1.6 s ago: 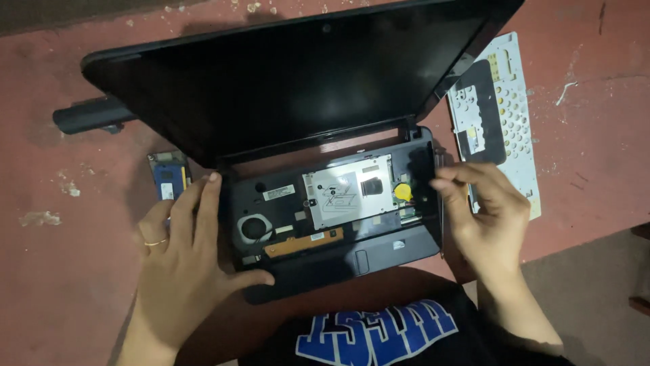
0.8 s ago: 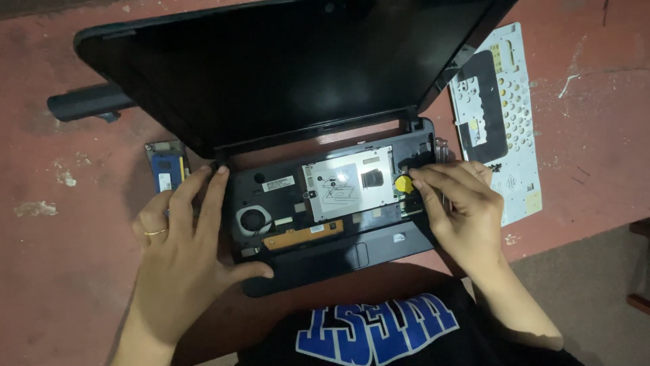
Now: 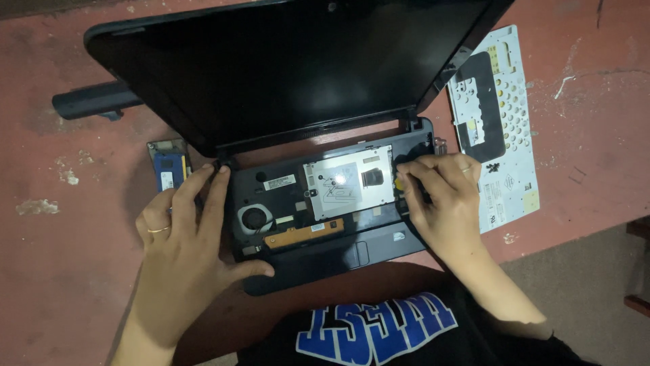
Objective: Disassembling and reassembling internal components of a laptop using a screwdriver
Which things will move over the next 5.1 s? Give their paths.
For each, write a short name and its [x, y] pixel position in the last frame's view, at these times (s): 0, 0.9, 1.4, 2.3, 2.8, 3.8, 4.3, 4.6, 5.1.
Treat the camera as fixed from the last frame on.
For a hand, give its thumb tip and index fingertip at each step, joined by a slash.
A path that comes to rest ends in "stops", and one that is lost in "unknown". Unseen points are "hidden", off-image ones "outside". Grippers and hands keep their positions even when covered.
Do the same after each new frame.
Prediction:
small black screw: hidden hidden hidden hidden [518, 183] [477, 192] [424, 174] hidden hidden
right hand: [401, 172]/[402, 167] [418, 210]/[407, 176] [499, 185]/[506, 182] [496, 176]/[501, 172] [527, 191]/[532, 188] [481, 199]/[481, 191] [430, 173]/[430, 170] [432, 175]/[426, 170] [425, 221]/[435, 173]

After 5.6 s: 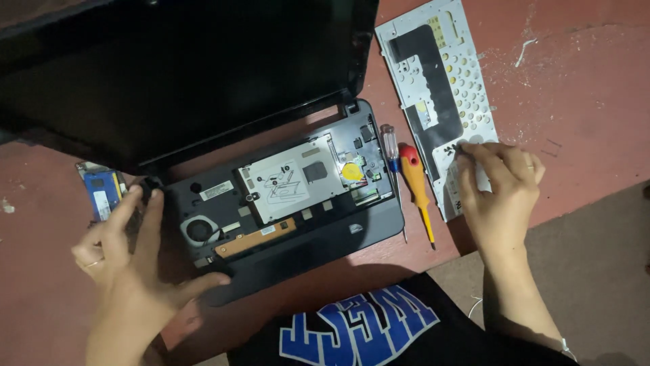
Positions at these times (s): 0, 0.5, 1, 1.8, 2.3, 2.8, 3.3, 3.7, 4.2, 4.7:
small black screw: hidden [458, 147] [344, 194] hidden hidden hidden hidden hidden hidden hidden
small black screw: hidden hidden hidden hidden hidden [464, 152] [359, 198] [304, 230] [219, 282] [216, 308]
left hand: [229, 284]/[156, 196] [229, 284]/[157, 195] [234, 283]/[157, 196] [229, 283]/[159, 197] [224, 285]/[154, 194] [227, 285]/[158, 199] [222, 282]/[152, 204] [222, 281]/[160, 211] [199, 298]/[209, 285] [208, 303]/[217, 303]
right hand: [463, 156]/[463, 145] [462, 148]/[463, 140] [348, 197]/[346, 193] [378, 224]/[382, 182] [455, 153]/[456, 144] [470, 156]/[469, 150] [370, 207]/[365, 194] [295, 219]/[263, 212] [245, 280]/[228, 239] [232, 310]/[215, 311]

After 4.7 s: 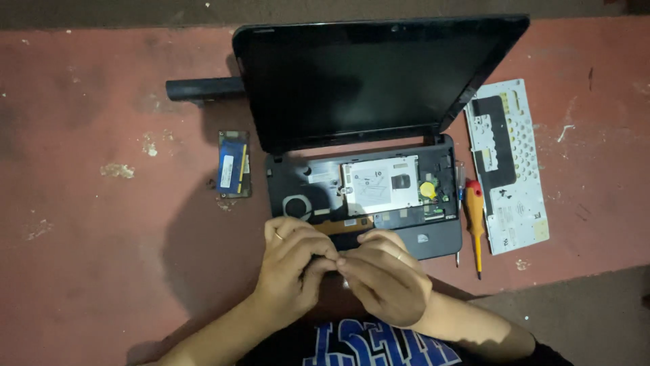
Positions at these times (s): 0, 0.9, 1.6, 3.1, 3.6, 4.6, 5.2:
small black screw: [338, 262] [382, 213] [373, 217] [372, 219] hidden hidden hidden
small black screw: hidden hidden hidden hidden hidden [481, 187] [333, 187]
left hand: [335, 255]/[337, 260] [324, 239]/[328, 222] [323, 237]/[333, 226] [308, 228]/[318, 220] [308, 223]/[316, 213] [295, 206]/[302, 196] [285, 212]/[294, 205]
right hand: [350, 268]/[338, 264] [385, 218]/[386, 214] [377, 217]/[381, 213] [375, 224]/[377, 212] [429, 227]/[425, 208] [481, 189]/[484, 184] [332, 188]/[329, 184]

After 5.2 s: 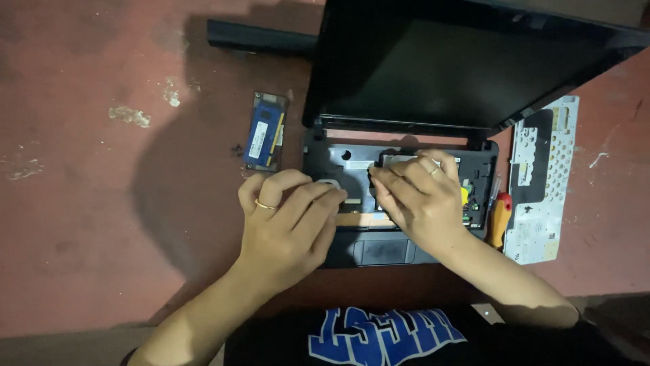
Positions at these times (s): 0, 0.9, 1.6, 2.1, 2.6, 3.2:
small black screw: hidden hidden hidden [536, 206] [525, 218] [382, 254]
left hand: [331, 198]/[343, 193] [328, 195]/[340, 195] [317, 174]/[331, 176] [323, 176]/[334, 177] [329, 189]/[342, 185] [384, 257]/[381, 246]
right hand: [375, 178]/[373, 172] [408, 200]/[404, 160] [535, 220]/[542, 206] [540, 213]/[541, 205] [527, 222]/[531, 218] [382, 255]/[394, 261]

